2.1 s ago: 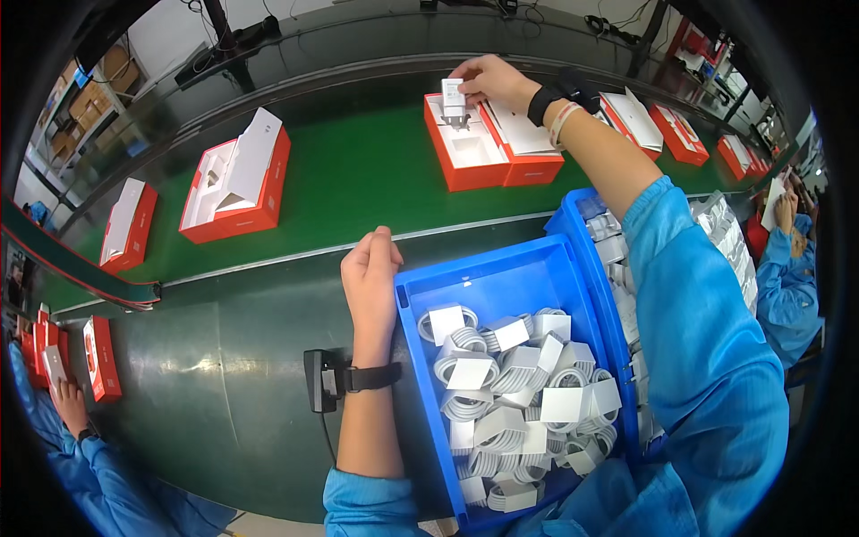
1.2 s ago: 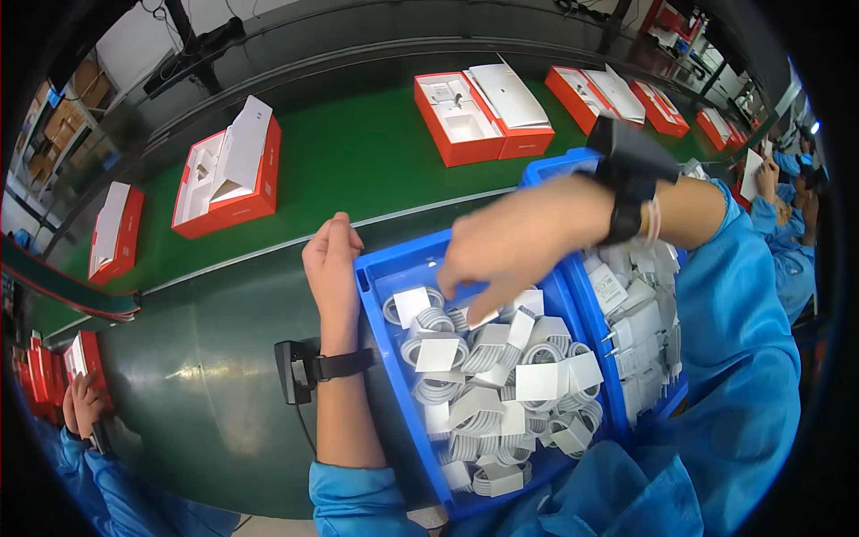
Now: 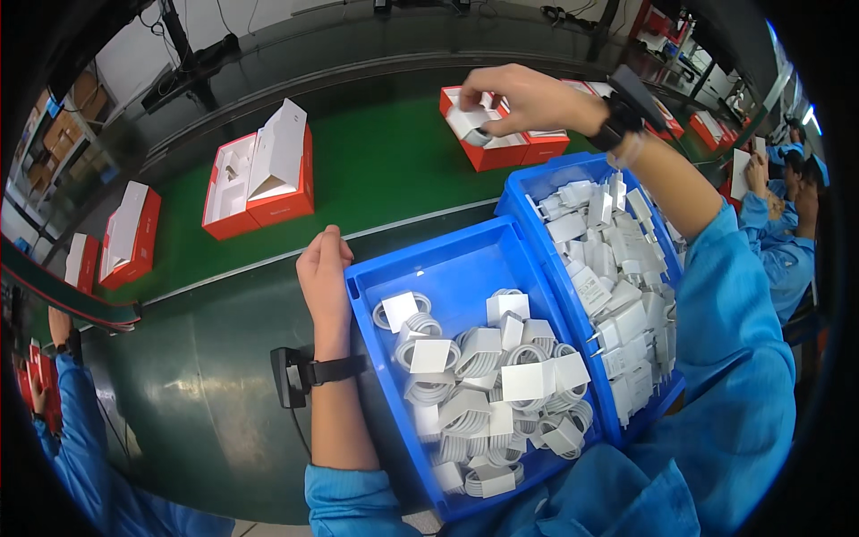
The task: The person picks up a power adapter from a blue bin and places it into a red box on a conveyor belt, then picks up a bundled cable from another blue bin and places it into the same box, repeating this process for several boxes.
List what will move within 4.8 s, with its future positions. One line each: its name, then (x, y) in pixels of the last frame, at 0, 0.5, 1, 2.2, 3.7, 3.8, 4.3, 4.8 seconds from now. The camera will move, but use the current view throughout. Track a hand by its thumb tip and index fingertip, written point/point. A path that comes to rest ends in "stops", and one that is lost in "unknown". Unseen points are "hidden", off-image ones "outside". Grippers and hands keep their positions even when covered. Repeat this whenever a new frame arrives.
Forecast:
bundled white cable: (470, 125) (511, 130) (638, 118) (638, 118) (638, 118) (638, 118) hidden hidden
white power adapter: hidden hidden hidden (573, 196) (621, 8) (498, 1) (370, 108) (387, 110)
right hand: (490, 131)/(471, 105) (527, 139)/(515, 123) (537, 123)/(532, 119) (592, 188)/(601, 188) outside outside (368, 108)/(381, 99) (351, 127)/(349, 127)

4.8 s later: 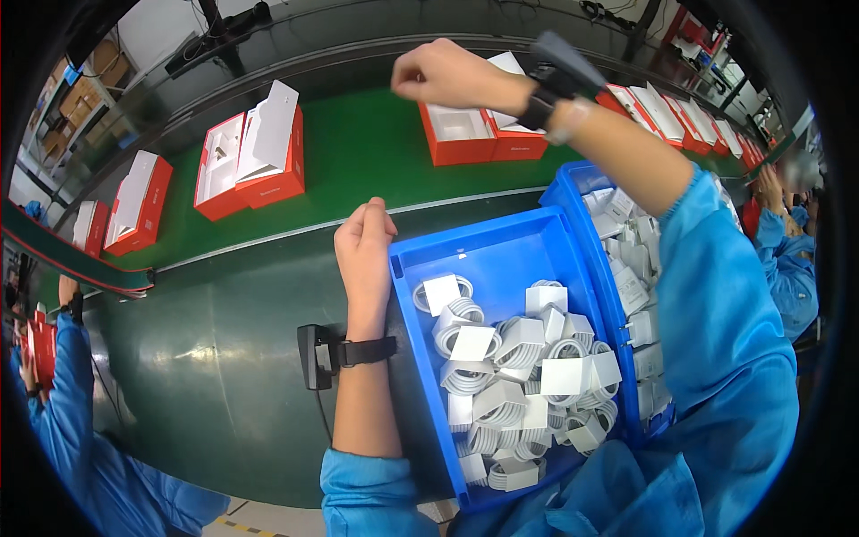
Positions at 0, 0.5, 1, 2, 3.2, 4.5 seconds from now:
white power adapter: (477, 82) (586, 94) stops
bundled white cable: (442, 293) (450, 292) (517, 110) (550, 124) hidden hidden
white power adapter: hidden hidden hidden (603, 203) (345, 68) (381, 95)
right hand: (413, 98)/(408, 98) (478, 297)/(468, 285) (533, 120)/(518, 97) (648, 212)/(624, 199) (292, 90)/(310, 66) (368, 104)/(372, 103)

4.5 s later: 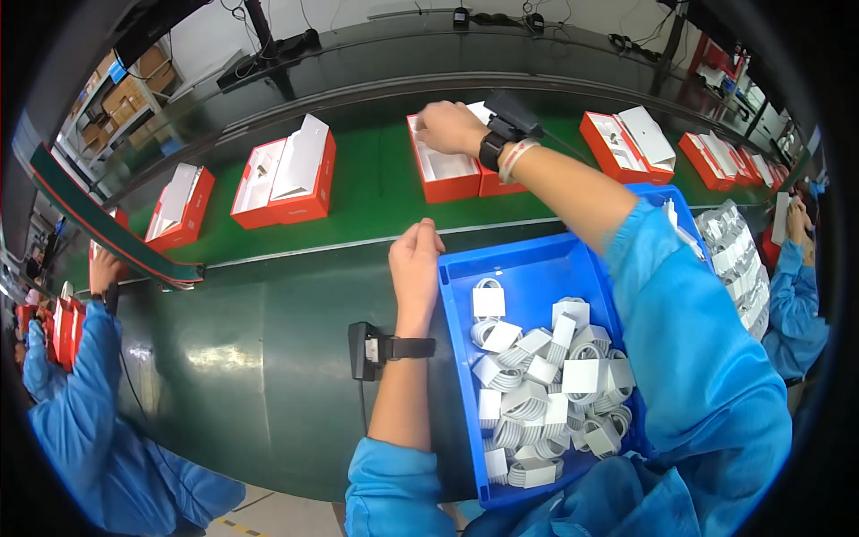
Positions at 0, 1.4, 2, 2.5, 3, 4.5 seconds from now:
white power adapter: (421, 126) (477, 129) (477, 129) (477, 129) (477, 129) hidden
bundled white cable: (489, 299) (496, 160) (517, 161) (517, 161) (517, 161) hidden
white power adapter: hidden hidden hidden (595, 229) (613, 223) (407, 117)
right hand: (420, 134)/(423, 134) (510, 163)/(501, 147) (559, 144)/(538, 139) (637, 223)/(647, 219) (644, 224)/(653, 212) (396, 125)/(402, 110)

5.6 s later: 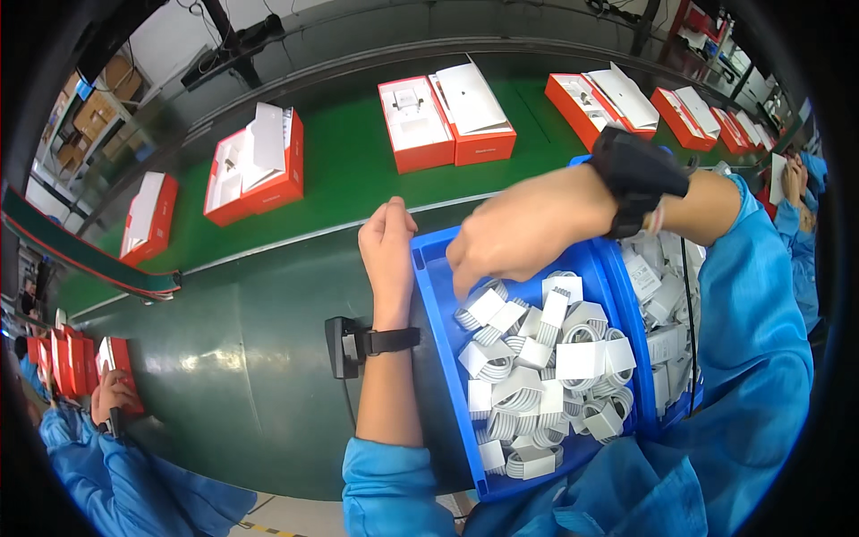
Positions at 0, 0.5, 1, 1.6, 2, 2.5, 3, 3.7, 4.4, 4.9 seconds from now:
bundled white cable: (483, 306) (493, 314) (461, 113) (480, 122) (483, 126) (524, 121) stops
white power adapter: (640, 277) (640, 277) (640, 277) (640, 277) (640, 277) (640, 277) (640, 277) (647, 250) (630, 231) (628, 206)
left hand: (396, 199)/(410, 232) (394, 205)/(408, 242) (396, 205)/(410, 241) (395, 197)/(408, 231) (411, 192)/(423, 228) (434, 183)/(445, 221) (450, 176)/(461, 212) stops
right hand: (494, 274)/(464, 291) (521, 321)/(486, 306) (477, 122)/(486, 99) (496, 129)/(500, 111) (512, 125)/(512, 110) (659, 213)/(652, 209) (664, 248)/(659, 236) (682, 259)/(670, 229) (668, 245)/(646, 212) (661, 224)/(651, 199)

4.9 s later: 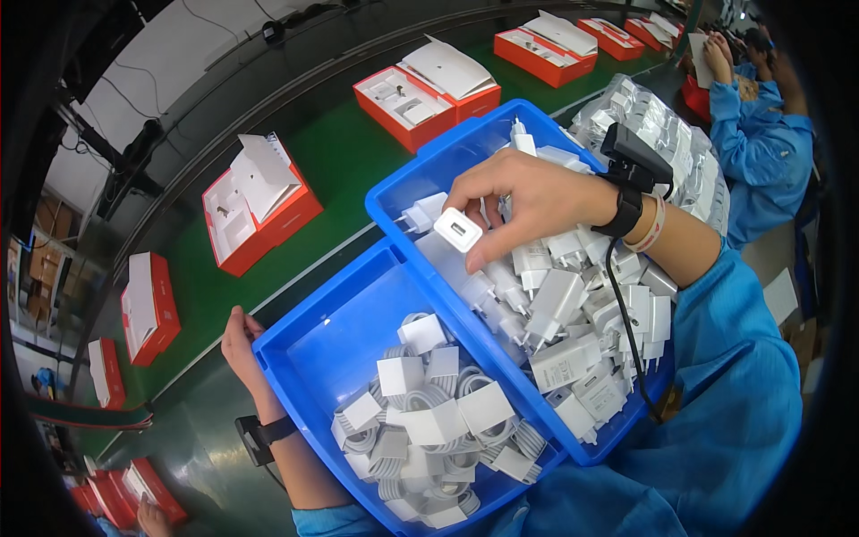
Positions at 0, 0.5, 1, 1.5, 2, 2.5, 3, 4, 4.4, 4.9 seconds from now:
white power adapter: (459, 231) (466, 259) (467, 265) (453, 257) (451, 271) (583, 288) (369, 95) (296, 124) (285, 130) (245, 152)
bundled white cable: (421, 333) (421, 333) (421, 333) (421, 333) (421, 333) (421, 333) (421, 333) (421, 333) (421, 333) (412, 348)
left hand: (231, 306)/(253, 330) (231, 308)/(252, 331) (232, 307)/(252, 330) (230, 308)/(253, 333) (226, 315)/(248, 341) (219, 330)/(242, 355) (217, 339)/(241, 364) (200, 338)/(223, 362) (206, 335)/(229, 358) (218, 329)/(240, 353)
right hand: (478, 268)/(460, 228) (489, 294)/(444, 255) (494, 300)/(444, 263) (476, 292)/(426, 234) (476, 295)/(437, 257) (597, 312)/(551, 262) (347, 106)/(347, 79) (301, 120)/(310, 109) (274, 134)/(279, 131) (402, 394)/(382, 359)

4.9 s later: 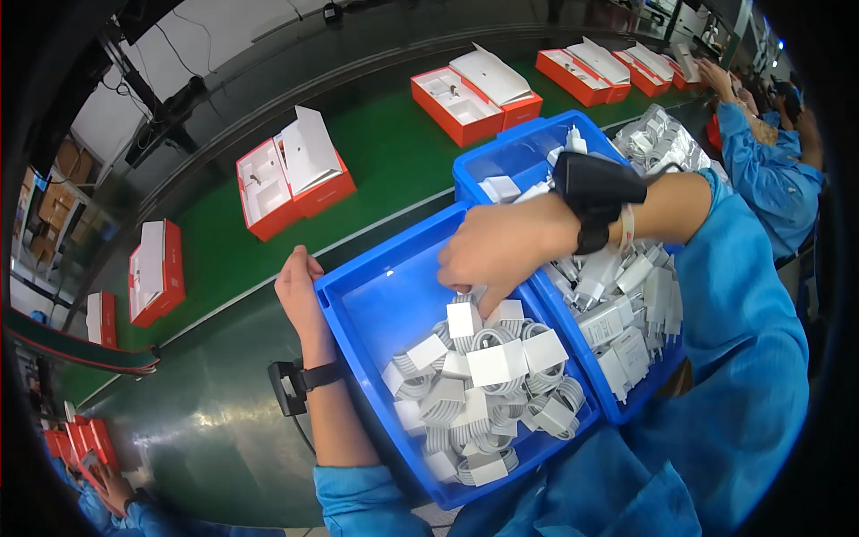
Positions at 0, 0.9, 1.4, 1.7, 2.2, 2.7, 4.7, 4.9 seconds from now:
bundled white cable: (472, 294) (489, 84) (505, 98) (506, 94) (514, 86) (542, 81) hidden hidden
left hand: (296, 247)/(315, 275) (287, 247)/(305, 275) (289, 246)/(308, 274) (289, 245)/(307, 273) (290, 237)/(307, 265) (298, 242)/(315, 272) (281, 246)/(297, 271) (282, 246)/(298, 272)
right hand: (490, 307)/(473, 278) (491, 96)/(468, 74) (513, 104)/(496, 94) (520, 101)/(504, 90) (526, 93)/(515, 89) (587, 150)/(569, 153) (386, 90)/(371, 84) (399, 97)/(382, 91)

